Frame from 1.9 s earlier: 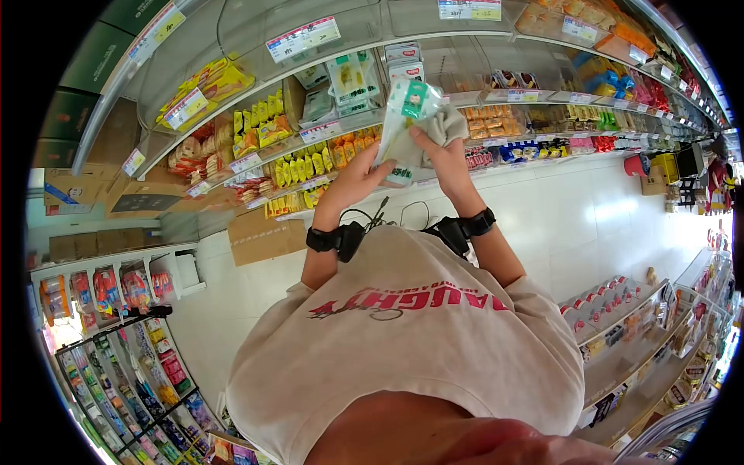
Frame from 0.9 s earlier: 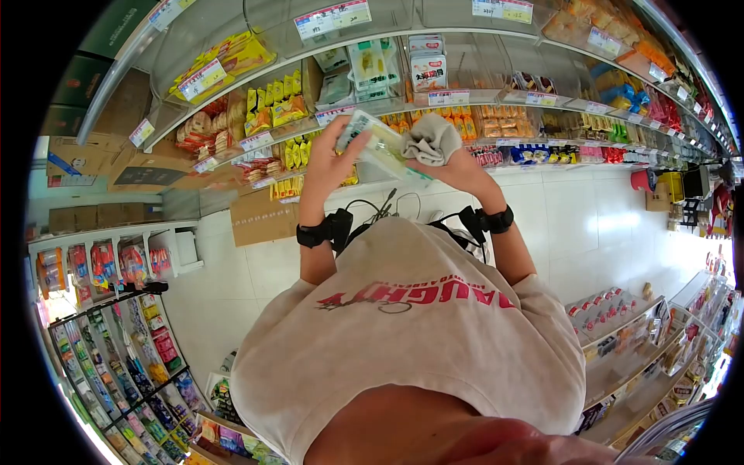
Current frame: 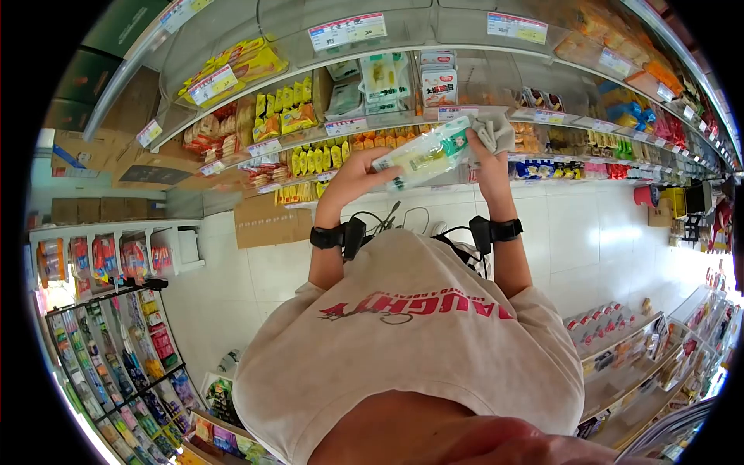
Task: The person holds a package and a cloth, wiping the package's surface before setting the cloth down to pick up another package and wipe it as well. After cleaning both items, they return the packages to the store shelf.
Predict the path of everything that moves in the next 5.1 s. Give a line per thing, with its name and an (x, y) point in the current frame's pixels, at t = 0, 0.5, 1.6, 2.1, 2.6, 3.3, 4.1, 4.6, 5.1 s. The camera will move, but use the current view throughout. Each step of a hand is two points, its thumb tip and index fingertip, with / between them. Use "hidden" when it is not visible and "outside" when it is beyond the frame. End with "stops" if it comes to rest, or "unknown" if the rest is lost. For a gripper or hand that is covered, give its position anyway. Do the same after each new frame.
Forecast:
grey cloth: (494, 131) (454, 133) (355, 169) (370, 140) (409, 90) (382, 81) (381, 78) (328, 131) (300, 166)
clear snack packet with green label: (427, 153) (420, 117) (310, 141) (349, 130) (370, 88) (381, 79) stops
clear snack packet with green label: (344, 100) (344, 100) (344, 100) (344, 100) (344, 100) (346, 99) (338, 111) (314, 134) (300, 156)
left hand: (400, 171)/(401, 159) (411, 157)/(408, 159) (305, 151)/(314, 146) (339, 151)/(343, 145) (366, 103)/(362, 95) (351, 118)/(345, 110) (319, 111)/(317, 109) (288, 136)/(286, 136) (269, 159)/(299, 152)
right hand: (471, 133)/(482, 118) (424, 140)/(434, 125) (346, 174)/(339, 156) (347, 153)/(355, 138) (385, 97)/(393, 84) (369, 103)/(371, 86) (365, 75)/(373, 70) (307, 147)/(317, 124) (288, 177)/(286, 157)

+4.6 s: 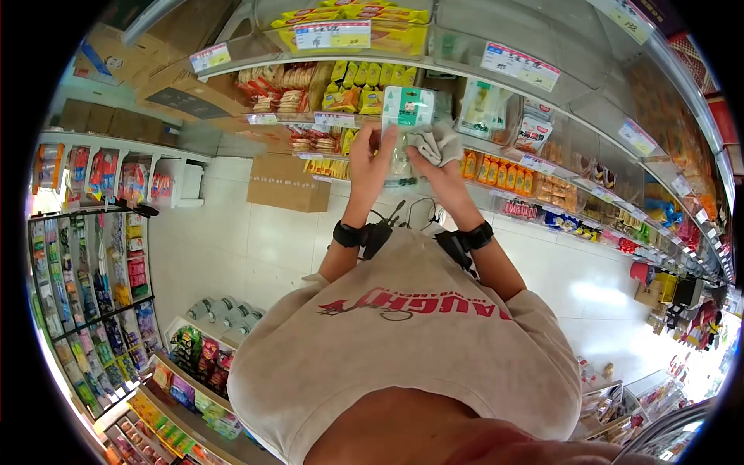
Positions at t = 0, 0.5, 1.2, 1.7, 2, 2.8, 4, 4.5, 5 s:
grey cloth: (437, 144) (401, 172) (479, 191) (543, 197) (532, 205) (581, 210) (455, 175) (441, 185) (510, 142)
clear snack packet with green label: (405, 131) (382, 151) (440, 166) (476, 149) (492, 154) (532, 196) (434, 165) (419, 146) (472, 109)
left hand: (394, 132)/(389, 130) (369, 151)/(397, 152) (442, 154)/(452, 155) (484, 165)/(485, 157) (503, 177)/(501, 164) (525, 217)/(525, 205) (423, 175)/(440, 165) (406, 155)/(413, 150) (466, 127)/(465, 113)
right hand: (410, 151)/(425, 129) (382, 177)/(387, 155) (457, 196)/(468, 172) (533, 193)/(536, 180) (521, 202)/(516, 189) (563, 208)/(573, 192) (435, 180)/(444, 156) (426, 187)/(436, 167) (492, 139)/(501, 127)

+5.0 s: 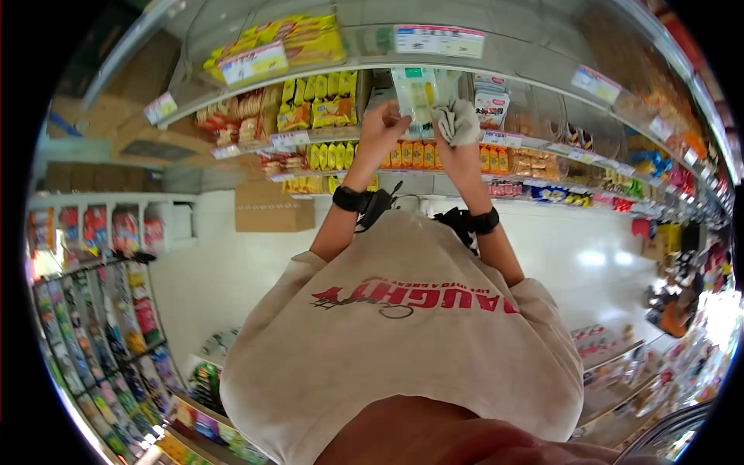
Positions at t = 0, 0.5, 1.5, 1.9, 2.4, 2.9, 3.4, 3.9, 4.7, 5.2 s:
grey cloth: (458, 122) (431, 120) (426, 98) (394, 123) (444, 101) (422, 116) (429, 117) (388, 125) (389, 184) (478, 190)
clear snack packet with green label: (416, 98) (435, 91) stops
clear snack packet with green label: (386, 103) (386, 103) (386, 103) (386, 103) (388, 113) (395, 119) (396, 121) (370, 127) (382, 139) (435, 146)
left hand: (411, 117)/(408, 103) (430, 123)/(431, 109) (393, 181)/(395, 159) (377, 129)/(389, 109) (374, 111)/(373, 106) (382, 122)/(388, 114) (387, 109)/(397, 99) (335, 138)/(335, 147) (357, 159)/(387, 151) (436, 156)/(440, 147)
right hand: (438, 123)/(444, 108) (438, 135)/(434, 112) (408, 109)/(408, 89) (407, 131)/(395, 111) (426, 101)/(430, 84) (408, 120)/(407, 109) (408, 122)/(414, 94) (361, 128)/(373, 113) (369, 182)/(379, 150) (456, 198)/(462, 176)

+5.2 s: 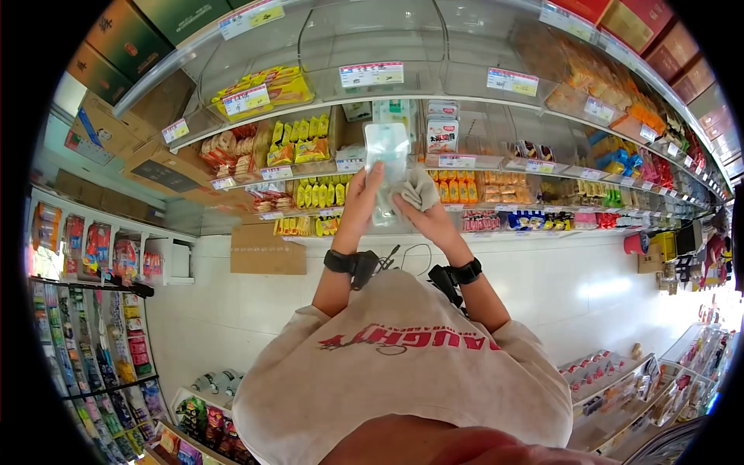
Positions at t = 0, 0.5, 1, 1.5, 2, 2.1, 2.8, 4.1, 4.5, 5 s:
grey cloth: (417, 189) (498, 188) (506, 200) (460, 215) (409, 193) (402, 201) (385, 209) (380, 178) (404, 154) (402, 130)
clear snack packet with green label: (388, 166) (446, 203) (457, 196) (431, 190) (372, 180) (373, 181) (370, 157) (364, 155) (381, 135) (394, 119)
left hand: (377, 163)/(384, 159) (450, 201)/(455, 193) (461, 202)/(462, 197) (440, 191)/(441, 182) (367, 180)/(377, 189) (363, 177)/(372, 183) (355, 159)/(382, 148) (340, 185)/(344, 201) (368, 156)/(368, 176) (395, 136)/(394, 143)
right hand: (397, 197)/(403, 180) (473, 185)/(481, 171) (493, 201)/(497, 189) (441, 221)/(447, 198) (396, 205)/(399, 194) (388, 207)/(391, 193) (374, 214)/(371, 189) (358, 185)/(365, 177) (382, 163)/(392, 148) (394, 142)/(397, 126)

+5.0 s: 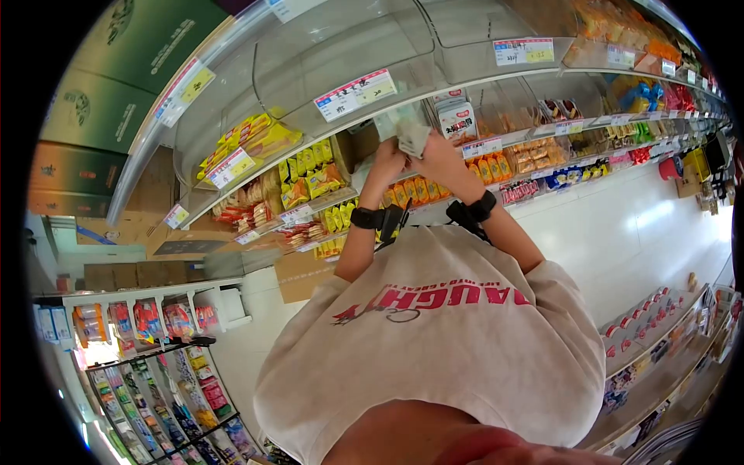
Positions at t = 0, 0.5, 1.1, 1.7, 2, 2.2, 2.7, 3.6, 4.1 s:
grey cloth: (413, 137) (401, 151) (386, 166) (359, 210) (380, 218) (351, 244) (444, 218) (551, 218) (526, 233)
clear snack packet with green label: (371, 171) (376, 171) (353, 190) (334, 220) (344, 219) (329, 231) (393, 224) (545, 247) (511, 245)
left hand: (407, 144)/(408, 151) (377, 181)/(371, 163) (339, 179)/(335, 173) (331, 232)/(333, 237) (349, 237)/(330, 217) (329, 235)/(350, 216) (380, 220)/(392, 211) (548, 243)/(550, 214) (507, 234)/(489, 219)
right hand: (408, 153)/(406, 134) (410, 165)/(401, 145) (369, 184)/(364, 161) (336, 217)/(339, 200) (357, 228)/(357, 208) (343, 249)/(329, 221) (425, 217)/(419, 208) (566, 197)/(546, 189) (513, 234)/(508, 227)

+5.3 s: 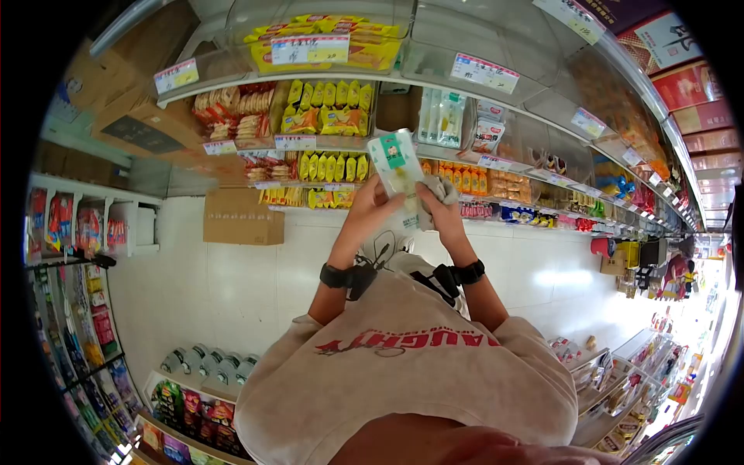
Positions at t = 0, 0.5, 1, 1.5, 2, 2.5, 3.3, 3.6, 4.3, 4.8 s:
grey cloth: (437, 195) (473, 159) (433, 141) (435, 129) (453, 105) (442, 110) (423, 120) (435, 132) (426, 132) (407, 192)
clear snack packet with green label: (400, 178) (423, 130) (445, 118) stops
clear snack packet with green label: (394, 88) hidden hidden hidden hidden hidden (394, 125) (401, 122) (394, 170) (366, 185)
left hand: (402, 194)/(401, 175) (427, 140)/(415, 135) (445, 116)/(432, 110) (437, 106)/(424, 98) (403, 80)/(399, 73) (384, 67)/(379, 63) (393, 124)/(387, 108) (387, 134)/(385, 127) (386, 148)/(379, 142) (341, 170)/(322, 159)
right hand: (418, 187)/(421, 182) (456, 159)/(463, 153) (433, 159)/(440, 136) (439, 145)/(438, 125) (441, 107)/(442, 95) (415, 75)/(420, 74) (422, 130)/(416, 112) (423, 137)/(422, 122) (428, 133)/(428, 119) (384, 200)/(386, 184)

